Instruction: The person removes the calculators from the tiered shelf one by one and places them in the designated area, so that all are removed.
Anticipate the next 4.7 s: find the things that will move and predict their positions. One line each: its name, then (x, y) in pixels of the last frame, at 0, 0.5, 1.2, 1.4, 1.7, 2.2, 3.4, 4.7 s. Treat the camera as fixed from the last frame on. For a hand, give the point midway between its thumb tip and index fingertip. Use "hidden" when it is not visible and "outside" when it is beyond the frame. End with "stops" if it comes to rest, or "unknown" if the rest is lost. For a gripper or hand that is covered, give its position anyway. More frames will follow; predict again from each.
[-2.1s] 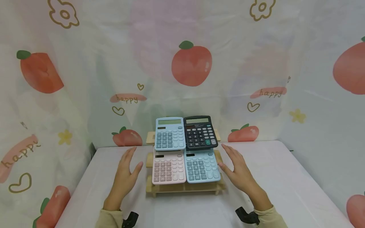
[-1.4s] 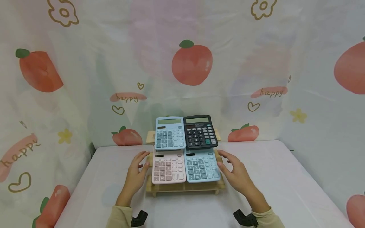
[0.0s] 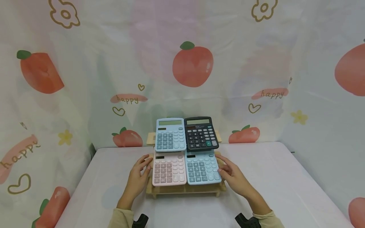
light blue calculator: (202, 165) (203, 165) (203, 166) (204, 167) (206, 168) (212, 168) (233, 163) (244, 155)
right hand: (223, 162) (223, 162) (222, 162) (223, 161) (227, 161) (233, 160) (253, 156) (264, 154)

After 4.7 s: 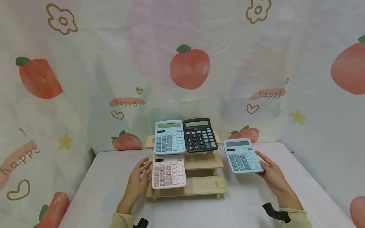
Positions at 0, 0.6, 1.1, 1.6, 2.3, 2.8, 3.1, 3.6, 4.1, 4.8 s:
light blue calculator: (243, 156) (242, 161) (240, 163) (240, 164) (239, 165) stops
right hand: (263, 154) (263, 160) (261, 161) (260, 162) (258, 163) (257, 163) (256, 163) (255, 164) (256, 163) (255, 158)

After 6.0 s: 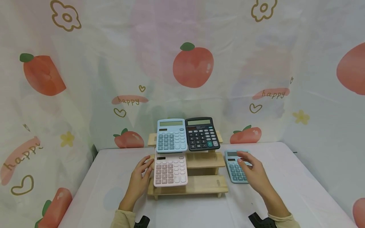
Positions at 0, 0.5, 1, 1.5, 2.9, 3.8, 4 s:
right hand: (243, 155) (234, 158) (226, 162) (216, 164) (198, 178) (192, 176) (191, 174)

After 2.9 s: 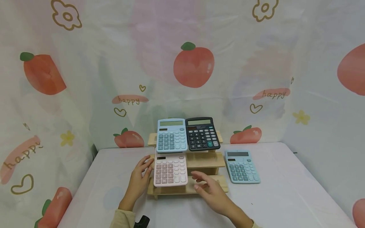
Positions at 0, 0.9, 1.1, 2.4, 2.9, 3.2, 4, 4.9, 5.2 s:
pink calculator: (171, 167) (171, 167) (171, 167) (171, 167) (171, 168) (172, 168) (177, 173) (191, 177) (196, 176)
right hand: (198, 178) (193, 176) (191, 174) (191, 168) (191, 169) (192, 170) (198, 174) (212, 179) (218, 178)

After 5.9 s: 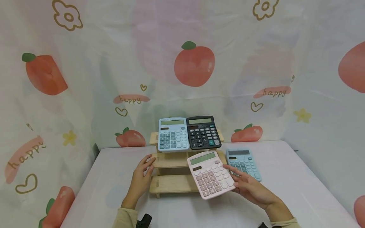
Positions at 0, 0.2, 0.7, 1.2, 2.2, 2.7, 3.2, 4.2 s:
pink calculator: (210, 174) (216, 173) (226, 171) (236, 168) (250, 161) (255, 161) (260, 160) (272, 160)
right hand: (233, 172) (239, 171) (250, 168) (260, 165) (272, 162) (277, 161) (282, 162) (293, 161)

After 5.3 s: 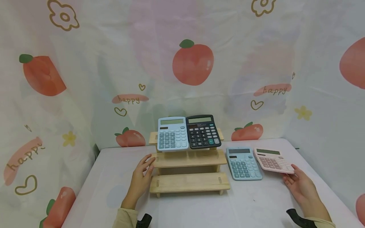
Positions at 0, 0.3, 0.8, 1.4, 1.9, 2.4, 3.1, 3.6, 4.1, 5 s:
right hand: (299, 164) (300, 165) (299, 167) (299, 169) (298, 168) (300, 164) (290, 160) (281, 160) (269, 159) (250, 160)

